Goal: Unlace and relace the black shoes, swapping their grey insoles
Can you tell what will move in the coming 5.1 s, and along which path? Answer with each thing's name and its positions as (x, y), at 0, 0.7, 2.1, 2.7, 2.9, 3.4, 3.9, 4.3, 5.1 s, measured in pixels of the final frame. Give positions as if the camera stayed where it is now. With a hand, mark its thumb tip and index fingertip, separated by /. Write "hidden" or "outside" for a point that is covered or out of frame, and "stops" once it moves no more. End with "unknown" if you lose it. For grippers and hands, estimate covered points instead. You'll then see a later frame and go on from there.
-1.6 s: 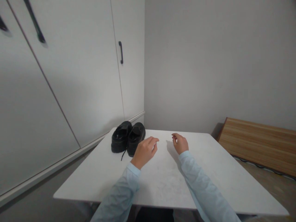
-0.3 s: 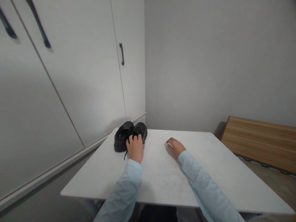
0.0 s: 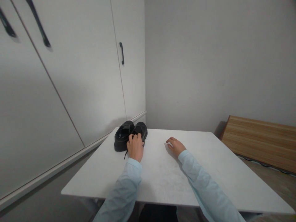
black leather shoe: (139, 134) (159, 131) (170, 148) (170, 149) (170, 148) (169, 148) (171, 151) (175, 153) (175, 153)
grey insole: hidden (136, 140) (136, 140) (138, 138) (138, 137) (143, 135) (159, 136) (166, 147) (167, 161)
left hand: (142, 142)/(142, 137) (159, 144)/(162, 140) (148, 140)/(148, 138) (139, 145)/(137, 141) (139, 145)/(137, 140) (138, 138)/(139, 130) (154, 138)/(150, 131) (161, 141)/(157, 133) (154, 138)/(155, 130)
right hand: (168, 144)/(166, 143) (169, 136)/(171, 128) (176, 139)/(172, 134) (174, 139)/(172, 134) (173, 139)/(171, 134) (172, 137)/(170, 134) (171, 134)/(172, 127) (169, 136)/(166, 135) (166, 142)/(160, 141)

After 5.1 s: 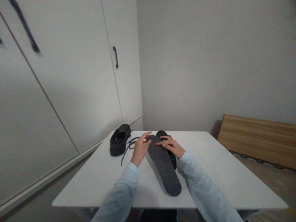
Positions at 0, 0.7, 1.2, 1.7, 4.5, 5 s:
grey insole: (163, 164) (165, 176) (163, 178) (157, 171) hidden hidden
left hand: (151, 141)/(152, 133) (156, 147)/(160, 143) (156, 146)/(157, 141) (163, 145)/(164, 150) (180, 145)/(179, 139) (171, 147)/(167, 149)
right hand: (162, 144)/(157, 144) (165, 149)/(162, 138) (166, 141)/(163, 141) (163, 139)/(162, 141) (170, 138)/(163, 139) (170, 137)/(164, 139)

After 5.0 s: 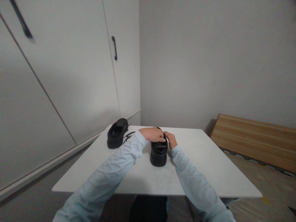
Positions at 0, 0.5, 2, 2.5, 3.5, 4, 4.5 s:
black shoelace: (129, 136) (129, 136) (129, 136) (129, 136) (134, 133) (134, 130) (132, 131)
left hand: (165, 142)/(161, 144) (167, 157)/(163, 151) (165, 162)/(164, 151) (133, 129)/(135, 126) (131, 133)/(131, 133) (136, 129)/(137, 126) (146, 130)/(142, 127)
right hand: (166, 133)/(159, 134) (165, 133)/(159, 134) (163, 139)/(157, 136) (163, 139)/(157, 136) (157, 132)/(156, 131) (154, 134)/(153, 132) (155, 135)/(153, 132)

